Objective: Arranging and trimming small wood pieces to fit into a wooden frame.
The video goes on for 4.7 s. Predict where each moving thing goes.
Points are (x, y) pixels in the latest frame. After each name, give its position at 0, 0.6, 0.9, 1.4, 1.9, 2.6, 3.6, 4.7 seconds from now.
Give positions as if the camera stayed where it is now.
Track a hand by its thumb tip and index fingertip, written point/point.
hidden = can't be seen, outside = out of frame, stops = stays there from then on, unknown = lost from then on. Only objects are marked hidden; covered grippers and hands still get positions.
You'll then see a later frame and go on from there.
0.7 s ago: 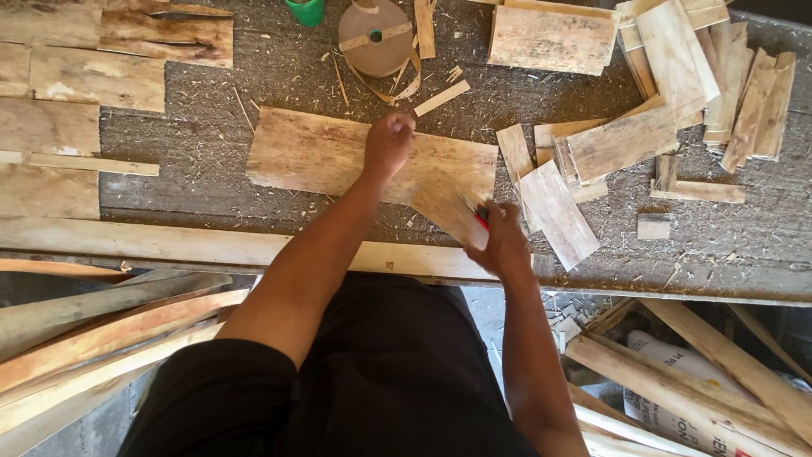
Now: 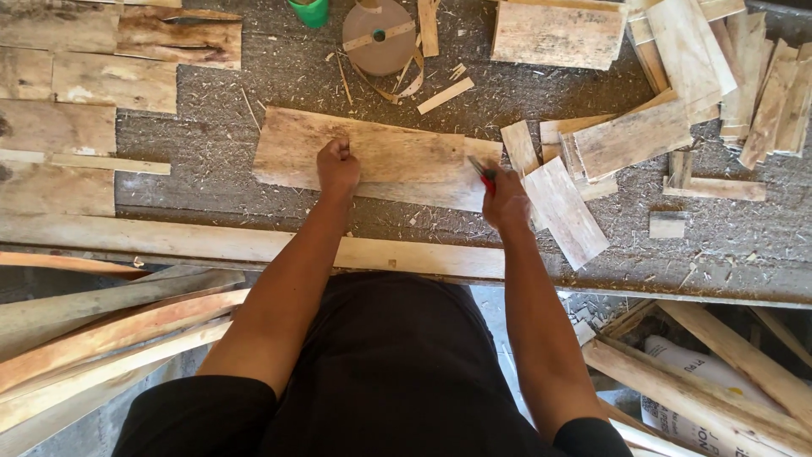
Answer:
short rectangular wood veneer piece: (431, 160) (443, 161) (445, 158) (447, 170) (446, 171) (446, 172) (437, 166) (437, 179)
red utility knife: (487, 180) (510, 169) (511, 178) (510, 179) (510, 178) (506, 179) (463, 165) (456, 150)
left hand: (352, 161)/(350, 139) (374, 154)/(369, 139) (393, 148)/(386, 138) (396, 155)/(388, 143) (393, 161)/(389, 152) (398, 164)/(395, 139) (384, 183)/(379, 184) (378, 188)/(374, 193)
right hand: (490, 187)/(491, 163) (507, 175)/(516, 158) (494, 180)/(500, 185) (497, 180)/(500, 179) (496, 181)/(500, 180) (490, 180)/(501, 180) (459, 177)/(469, 140) (456, 175)/(462, 143)

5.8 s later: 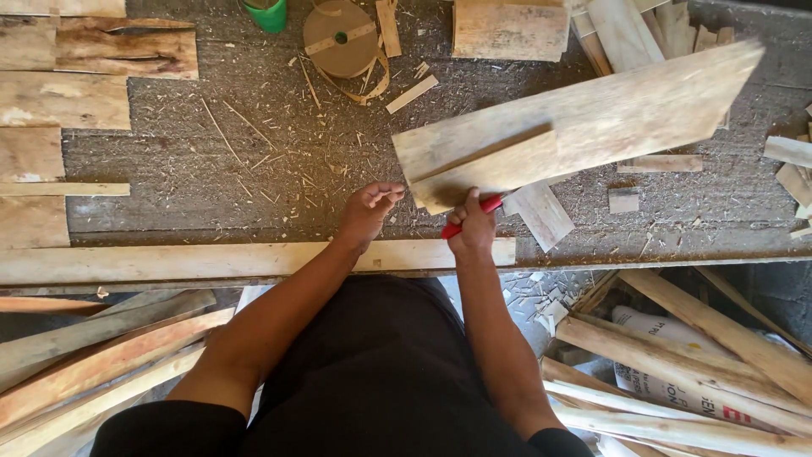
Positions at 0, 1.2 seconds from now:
long wood veneer sheet: (577, 124) (463, 143)
short rectangular wood veneer piece: (488, 169) (457, 188)
left hand: (397, 195)/(401, 188) (334, 149)/(335, 149)

